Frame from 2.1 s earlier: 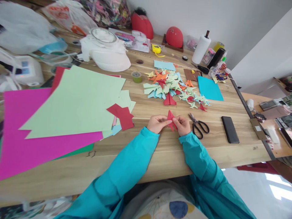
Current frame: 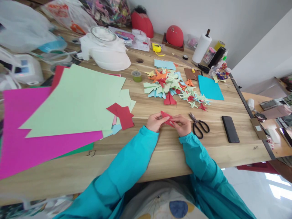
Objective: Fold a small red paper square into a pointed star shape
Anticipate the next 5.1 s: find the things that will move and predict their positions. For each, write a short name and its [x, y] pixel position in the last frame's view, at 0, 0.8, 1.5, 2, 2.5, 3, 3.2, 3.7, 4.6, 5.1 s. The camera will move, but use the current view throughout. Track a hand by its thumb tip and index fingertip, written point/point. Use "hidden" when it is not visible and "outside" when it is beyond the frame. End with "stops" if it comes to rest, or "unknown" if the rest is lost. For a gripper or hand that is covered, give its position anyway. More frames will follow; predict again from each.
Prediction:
right hand: [171, 122]/[170, 121] [170, 122]/[169, 121] [174, 118]/[177, 120] [175, 117]/[177, 118] [173, 118]/[173, 121] [173, 118]/[173, 122] stops

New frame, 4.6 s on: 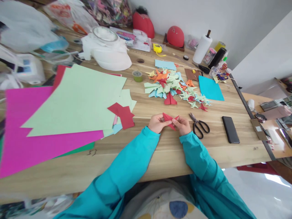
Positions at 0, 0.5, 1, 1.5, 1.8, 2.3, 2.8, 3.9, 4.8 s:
red folded origami paper: [171, 120] [171, 120] [171, 118] [175, 117] [176, 120] [178, 121] [178, 121] [178, 120] [175, 122]
left hand: [174, 122]/[172, 118] [173, 122]/[172, 118] [172, 119]/[171, 115] [172, 118]/[170, 117] [172, 119]/[172, 118] [175, 122]/[176, 119] [175, 125]/[176, 123] [174, 123]/[176, 121] [173, 120]/[169, 119]
right hand: [173, 119]/[174, 124] [173, 120]/[173, 124] [174, 118]/[173, 120] [176, 116]/[176, 119] [173, 118]/[172, 119] [175, 118]/[175, 118] [175, 119]/[174, 119] [175, 118]/[175, 119] [172, 122]/[172, 122]

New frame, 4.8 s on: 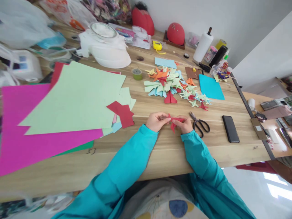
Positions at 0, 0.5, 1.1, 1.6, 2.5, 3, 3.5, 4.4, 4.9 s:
left hand: [173, 119]/[169, 118] [173, 119]/[170, 119] [173, 118]/[169, 119] [172, 117]/[169, 118] [173, 118]/[170, 122] [173, 118]/[169, 122] [172, 116]/[170, 123] [173, 119]/[172, 124] [173, 118]/[171, 122]

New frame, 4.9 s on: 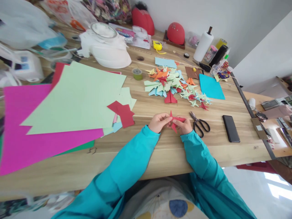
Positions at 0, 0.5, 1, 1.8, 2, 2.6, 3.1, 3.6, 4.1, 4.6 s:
red folded origami paper: [175, 120] [176, 118] [176, 118] [177, 120] [176, 122] [176, 124] [176, 124] [175, 124] [176, 120] [172, 116]
left hand: [173, 118]/[171, 121] [173, 117]/[172, 122] [176, 123]/[175, 126] [174, 120]/[173, 126] [175, 119]/[172, 124] [176, 120]/[172, 127] [175, 118]/[171, 127] [171, 114]/[169, 125] [175, 119]/[173, 116] [172, 116]/[168, 115]

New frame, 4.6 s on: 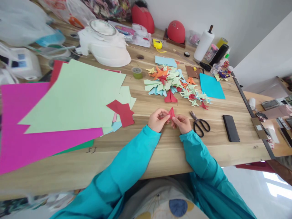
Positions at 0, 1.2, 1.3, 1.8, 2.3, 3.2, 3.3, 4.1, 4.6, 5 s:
right hand: [172, 117]/[172, 122] [173, 117]/[174, 127] [173, 116]/[174, 127] [180, 112]/[174, 124] [181, 113]/[176, 117] [175, 117]/[174, 117] [174, 117]/[173, 119] [175, 116]/[174, 119] [175, 117]/[174, 119] [172, 120]/[177, 116]

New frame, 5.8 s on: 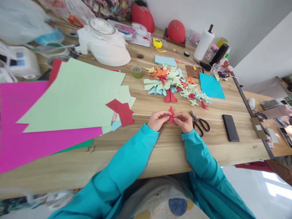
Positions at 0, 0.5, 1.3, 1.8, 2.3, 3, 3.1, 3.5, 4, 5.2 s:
right hand: [173, 119]/[174, 117] [174, 118]/[175, 117] [173, 119]/[175, 117] [173, 120]/[171, 118] [174, 119]/[174, 119] [173, 119]/[173, 120] [173, 119]/[173, 120] [174, 117]/[173, 119] [174, 117]/[174, 120] [170, 120]/[170, 123]

